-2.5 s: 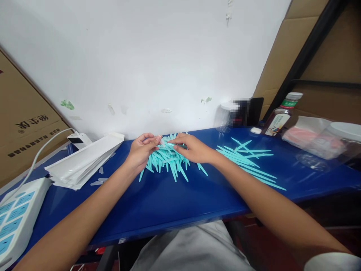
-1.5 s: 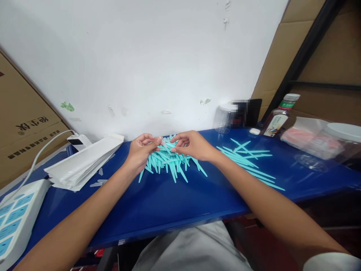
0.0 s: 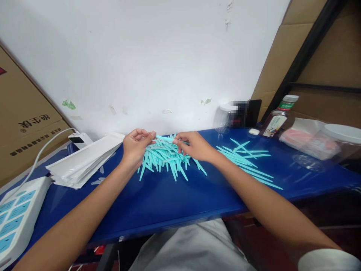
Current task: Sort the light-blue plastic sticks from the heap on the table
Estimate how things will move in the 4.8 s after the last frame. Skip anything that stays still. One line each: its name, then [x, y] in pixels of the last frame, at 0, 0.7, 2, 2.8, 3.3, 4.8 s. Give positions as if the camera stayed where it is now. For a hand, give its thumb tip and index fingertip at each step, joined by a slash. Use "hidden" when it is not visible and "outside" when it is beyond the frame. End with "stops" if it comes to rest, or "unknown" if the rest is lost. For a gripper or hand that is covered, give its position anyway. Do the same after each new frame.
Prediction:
left hand: [160, 135]/[151, 137] [124, 167]/[127, 159] [137, 159]/[135, 157] [137, 146]/[135, 146] [139, 147]/[136, 149] unknown
right hand: [173, 142]/[174, 146] [190, 131]/[195, 139] [199, 132]/[203, 135] [200, 132]/[202, 135] [199, 133]/[202, 137] [198, 133]/[200, 138]

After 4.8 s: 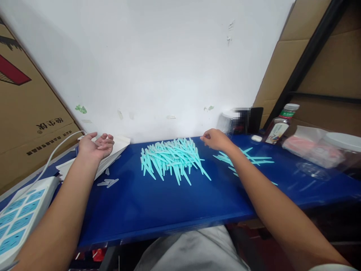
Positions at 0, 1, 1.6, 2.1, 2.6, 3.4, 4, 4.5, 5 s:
stack of white paper sleeves: [99, 163] [92, 158] [91, 160] stops
bunch of small clear plastic caps: [108, 181] [108, 181] [108, 181] [113, 180] [117, 183] [119, 180] stops

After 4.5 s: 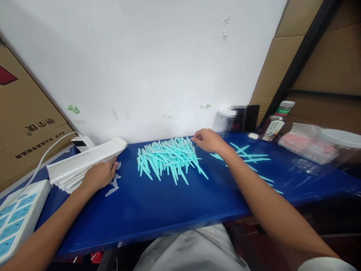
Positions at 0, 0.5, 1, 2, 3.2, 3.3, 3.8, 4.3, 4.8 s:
small bunch of light-blue plastic sticks: hidden hidden hidden hidden hidden hidden [222, 153] [218, 147] [170, 151]
bunch of small clear plastic caps: [113, 183] [113, 183] [113, 183] [128, 166] [127, 161] [124, 157] [145, 151] [151, 162] [151, 160]
left hand: [119, 162]/[117, 159] [118, 160]/[120, 162] [101, 170]/[108, 165] [136, 165]/[134, 165] [130, 162]/[124, 171] [126, 156]/[119, 167] [153, 146]/[142, 157] [159, 160]/[149, 169] [158, 156]/[151, 170]
right hand: [193, 139]/[195, 143] [193, 139]/[195, 143] [193, 139]/[195, 143] [192, 140]/[194, 143] [193, 139]/[195, 143] [194, 138]/[196, 142] [222, 152]/[225, 150] [211, 145]/[213, 144] [175, 150]/[177, 152]

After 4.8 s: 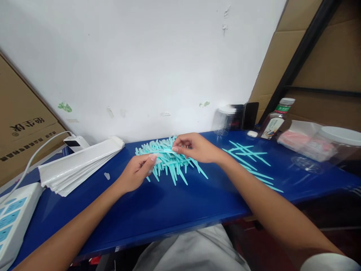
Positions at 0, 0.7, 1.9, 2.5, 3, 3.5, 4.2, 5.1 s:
small bunch of light-blue plastic sticks: [168, 151] [164, 153] [169, 157] [167, 158] [195, 141] [215, 147] [186, 139] [172, 147]
bunch of small clear plastic caps: [147, 162] hidden hidden hidden hidden hidden hidden [143, 178]
left hand: [156, 156]/[148, 171] [154, 154]/[146, 169] [160, 159]/[151, 175] [157, 157]/[148, 171] [154, 154]/[147, 167] [155, 153]/[154, 163] [154, 152]/[153, 162] [158, 154]/[157, 164]
right hand: [173, 150]/[175, 152] [172, 154]/[172, 159] [165, 164]/[165, 159] [165, 163]/[166, 159] [190, 146]/[192, 146] [221, 159]/[222, 154] [181, 146]/[182, 145] [168, 153]/[170, 153]

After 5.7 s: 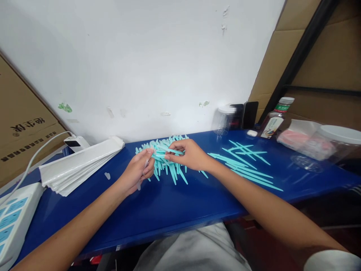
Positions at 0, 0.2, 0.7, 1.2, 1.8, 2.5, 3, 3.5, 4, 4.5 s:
small bunch of light-blue plastic sticks: [169, 151] [170, 151] [170, 150] [170, 152] [177, 144] hidden hidden hidden hidden hidden
small bunch of light-blue plastic sticks: hidden hidden hidden hidden hidden hidden [221, 158] [210, 144] [176, 142] [171, 162]
left hand: [155, 149]/[154, 158] [154, 149]/[154, 159] [160, 156]/[157, 161] [163, 161]/[160, 165] [149, 146]/[151, 154] [158, 151]/[158, 158] [160, 153]/[157, 158] [158, 152]/[157, 157] [154, 152]/[154, 150] [152, 153]/[152, 148]
right hand: [166, 159]/[170, 159] [166, 158]/[170, 158] [167, 158]/[170, 156] [164, 161]/[167, 158] [176, 144]/[176, 139] [180, 147]/[181, 150] [223, 161]/[224, 157] [207, 146]/[206, 144] [181, 143]/[181, 143] [174, 162]/[176, 163]

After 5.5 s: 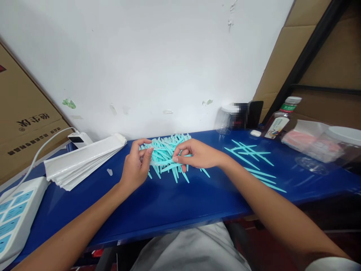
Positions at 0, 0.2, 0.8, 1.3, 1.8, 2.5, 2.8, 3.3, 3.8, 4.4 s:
small bunch of light-blue plastic sticks: [171, 160] [168, 163] [160, 162] [168, 151] [170, 154] [170, 155] [170, 157] [166, 161] [166, 161] [168, 156]
left hand: [153, 150]/[151, 144] [154, 151]/[152, 145] [144, 143]/[146, 141] [154, 147]/[158, 144] [157, 148]/[161, 148] [159, 152]/[162, 150] [159, 152]/[162, 149] [161, 151]/[162, 152] [160, 150]/[163, 149] [151, 147]/[154, 150]
right hand: [172, 163]/[176, 164] [169, 166]/[173, 166] [165, 160]/[167, 164] [173, 149]/[171, 149] [172, 155]/[171, 149] [174, 155]/[173, 154] [171, 159]/[170, 157] [163, 162]/[163, 164] [163, 162]/[163, 163] [170, 153]/[169, 155]

